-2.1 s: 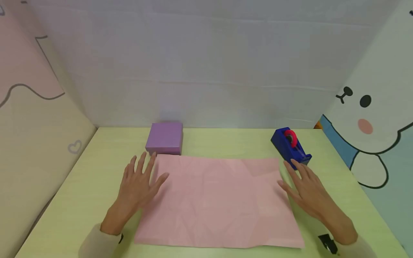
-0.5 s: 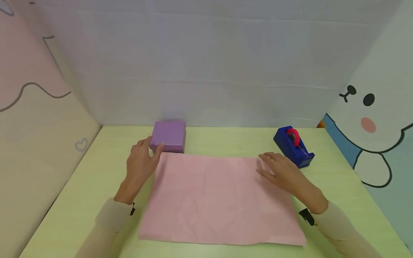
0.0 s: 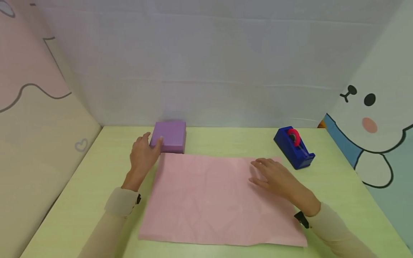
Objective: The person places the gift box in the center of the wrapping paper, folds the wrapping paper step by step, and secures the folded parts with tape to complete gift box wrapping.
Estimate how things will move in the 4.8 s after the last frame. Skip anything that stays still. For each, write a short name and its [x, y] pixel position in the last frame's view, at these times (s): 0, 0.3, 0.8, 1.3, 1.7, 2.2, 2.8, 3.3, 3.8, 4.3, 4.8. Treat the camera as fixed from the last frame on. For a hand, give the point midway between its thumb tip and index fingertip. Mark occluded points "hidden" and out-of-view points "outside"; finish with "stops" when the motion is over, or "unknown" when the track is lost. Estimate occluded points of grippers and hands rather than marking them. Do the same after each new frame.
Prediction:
purple gift box: [168, 136] [169, 136] [169, 136] [174, 136] [181, 136] [190, 136] [199, 136] [206, 137] [212, 136] [216, 137] [216, 136]
left hand: [154, 136] [154, 137] [156, 137] [162, 137] [168, 136] [178, 136] [187, 136] [195, 137] [201, 136] [205, 137] [204, 135]
right hand: [251, 172] [248, 176] [245, 184] [245, 185] [245, 185] [245, 185] [245, 184] [245, 184] [245, 185] [245, 185] [245, 180]

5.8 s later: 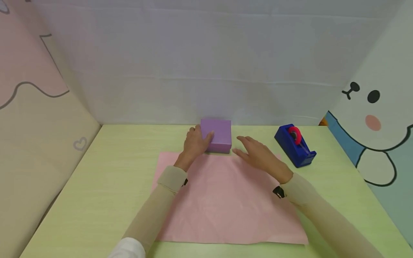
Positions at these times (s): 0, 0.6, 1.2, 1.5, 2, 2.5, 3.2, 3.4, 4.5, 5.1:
purple gift box: [216, 135] [216, 135] [215, 135] [216, 135] [215, 135] [217, 135] [220, 133] [220, 134] [222, 141] [222, 150]
left hand: [205, 129] [205, 129] [206, 133] [206, 132] [206, 131] [206, 130] [208, 130] [208, 130] [211, 139] [210, 148]
right hand: [235, 144] [227, 137] [225, 134] [226, 132] [226, 133] [227, 133] [229, 133] [230, 133] [233, 142] [234, 153]

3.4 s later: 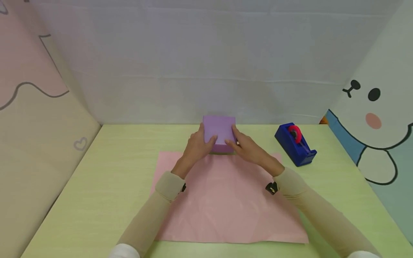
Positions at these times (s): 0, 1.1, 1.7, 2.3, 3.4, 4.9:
purple gift box: [219, 133] [222, 140] [222, 150] [223, 159] [222, 174] [222, 183]
left hand: [207, 129] [211, 138] [209, 148] [209, 158] [208, 172] [208, 182]
right hand: [229, 133] [233, 142] [233, 152] [234, 162] [233, 176] [233, 184]

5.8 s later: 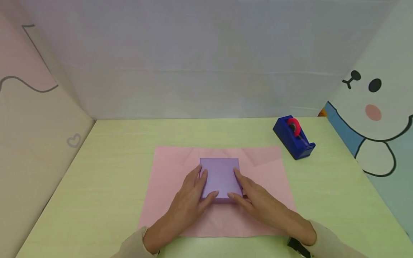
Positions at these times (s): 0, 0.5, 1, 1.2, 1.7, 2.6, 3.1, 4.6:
right hand: [231, 181] [231, 182] [231, 182] [231, 182] [230, 182] [232, 181] [238, 181] [264, 175]

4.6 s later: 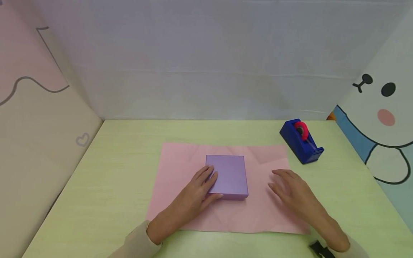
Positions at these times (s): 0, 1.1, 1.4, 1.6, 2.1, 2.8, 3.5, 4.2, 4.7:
right hand: [269, 179] [287, 176] [287, 177] [288, 177] [287, 177] [286, 175] [283, 173] [276, 172] [268, 171]

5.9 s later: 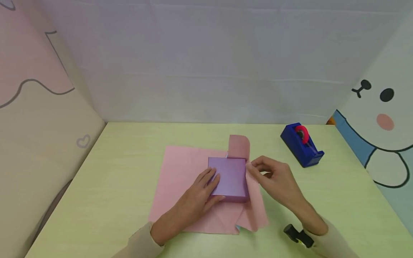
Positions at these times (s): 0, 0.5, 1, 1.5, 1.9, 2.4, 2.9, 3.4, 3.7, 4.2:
right hand: [247, 168] [239, 171] [228, 176] [225, 178] [231, 180] stops

